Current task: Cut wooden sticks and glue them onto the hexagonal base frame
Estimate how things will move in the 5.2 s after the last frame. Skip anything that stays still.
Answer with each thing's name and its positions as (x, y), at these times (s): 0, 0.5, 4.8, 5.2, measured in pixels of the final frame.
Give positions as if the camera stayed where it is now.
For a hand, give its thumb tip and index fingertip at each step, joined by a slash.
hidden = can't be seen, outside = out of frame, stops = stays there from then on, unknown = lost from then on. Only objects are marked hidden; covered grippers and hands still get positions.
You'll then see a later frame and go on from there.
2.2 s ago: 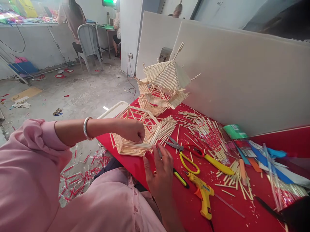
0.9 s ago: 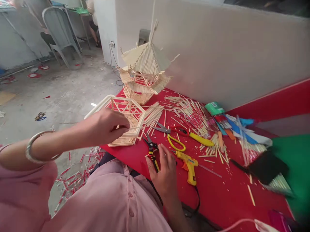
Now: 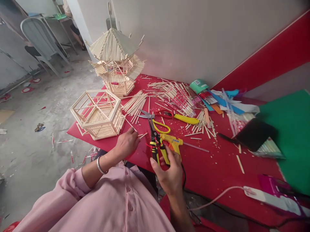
black and yellow cutting pliers: (156, 142) (156, 147) (128, 133) (130, 133)
short wooden stick: (142, 136) (138, 137) (101, 124) (103, 123)
left hand: (139, 138)/(136, 139) (132, 142)/(131, 140) (96, 121)/(98, 125) (97, 120)/(108, 123)
right hand: (153, 157)/(164, 144) (153, 160)/(162, 147) (133, 154)/(134, 151) (133, 154)/(134, 150)

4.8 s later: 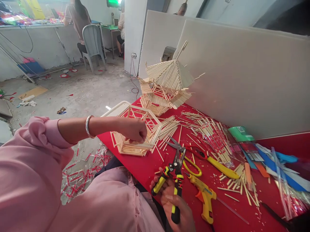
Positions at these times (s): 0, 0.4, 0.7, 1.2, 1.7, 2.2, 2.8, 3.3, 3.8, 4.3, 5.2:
black and yellow cutting pliers: (174, 171) (175, 172) (174, 171) (167, 182) (183, 206) outside (200, 226) (185, 214) (178, 194) (166, 177) (162, 173)
short wooden stick: (142, 145) (142, 144) (141, 144) (146, 144) (169, 172) (186, 191) (183, 187) (174, 178) (167, 156) (141, 143) (141, 144)
left hand: (138, 140)/(138, 145) (138, 140)/(146, 145) (139, 141)/(146, 146) (143, 141)/(150, 147) (155, 168)/(161, 177) (179, 191)/(173, 195) (181, 191)/(172, 192) (168, 178)/(163, 182) (166, 158)/(157, 160) (139, 139)/(133, 139) (140, 141)/(134, 141)
right hand: (167, 192)/(166, 187) (166, 193)/(165, 185) (164, 192)/(164, 188) (155, 199)/(157, 184) unknown

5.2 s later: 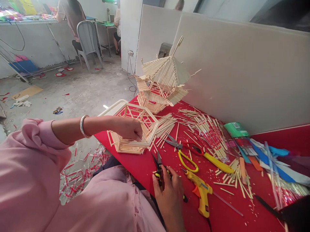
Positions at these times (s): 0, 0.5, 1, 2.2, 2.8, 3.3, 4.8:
yellow-handled scissors: (182, 154) (182, 154) (182, 154) (180, 151) (198, 169) (180, 170) (192, 149)
short wooden stick: (138, 142) (138, 143) (139, 142) (173, 165) (178, 148) (176, 152) (162, 158)
left hand: (137, 139)/(130, 139) (137, 139)/(131, 138) (137, 139)/(134, 144) (183, 164)/(176, 164) (186, 150)/(181, 145) (183, 156)/(180, 157) (167, 159)/(164, 160)
right hand: (154, 175)/(161, 166) (154, 175)/(160, 166) (154, 176)/(159, 166) (189, 158)/(190, 144) (193, 160)/(198, 146) (180, 169)/(186, 157) (193, 148)/(199, 145)

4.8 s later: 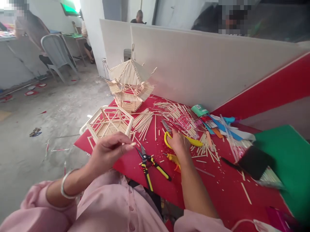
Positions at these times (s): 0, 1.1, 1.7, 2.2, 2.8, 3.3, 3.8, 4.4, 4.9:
yellow-handled scissors: (169, 135) (152, 132) stops
yellow hot glue gun: (174, 160) (174, 160) (174, 160) (174, 160) (174, 160) (178, 164) (188, 162) (134, 142) (123, 138)
short wooden stick: (130, 146) (115, 140) (115, 141) (115, 140) (114, 139) (113, 138) (113, 139) (111, 140) hidden
left hand: (133, 145)/(132, 147) (115, 139)/(116, 140) (116, 140)/(116, 140) (117, 140)/(116, 141) (117, 139)/(112, 141) (117, 138)/(110, 139) (115, 138)/(116, 140) (113, 137)/(115, 140) (114, 129)/(113, 131)
right hand: (169, 134)/(174, 131) (152, 150)/(154, 143) (147, 154)/(148, 145) (146, 155)/(147, 147) (145, 157)/(146, 148) (181, 170)/(184, 166) (183, 169)/(187, 170) (122, 151)/(137, 156) (122, 143)/(128, 141)

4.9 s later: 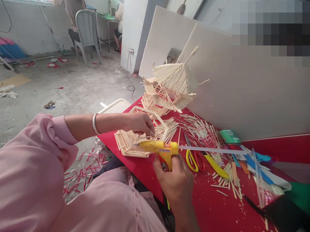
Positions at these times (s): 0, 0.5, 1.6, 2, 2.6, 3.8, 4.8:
yellow hot glue gun: (162, 150) (161, 150) (193, 161) (190, 161) (190, 161) (191, 163) (203, 188)
left hand: (154, 137)/(151, 138) (153, 139)/(151, 140) (150, 145)/(150, 146) (148, 145)/(150, 147) (149, 146)/(149, 147) (150, 146)/(145, 148) unknown
right hand: (159, 155)/(164, 154) (160, 155)/(164, 151) (185, 165)/(190, 170) (186, 165)/(189, 168) (182, 163)/(190, 167) (180, 164)/(190, 170) (207, 192)/(208, 186)

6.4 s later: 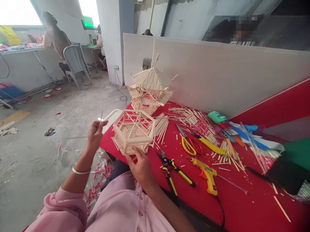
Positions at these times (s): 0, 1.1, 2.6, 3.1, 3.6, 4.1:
short wooden stick: hidden (118, 135) (141, 137) (141, 137) (140, 137) (140, 140)
right hand: (127, 154)/(130, 147) (159, 150)/(158, 144) (156, 140)/(147, 135) (155, 140)/(146, 135) stops

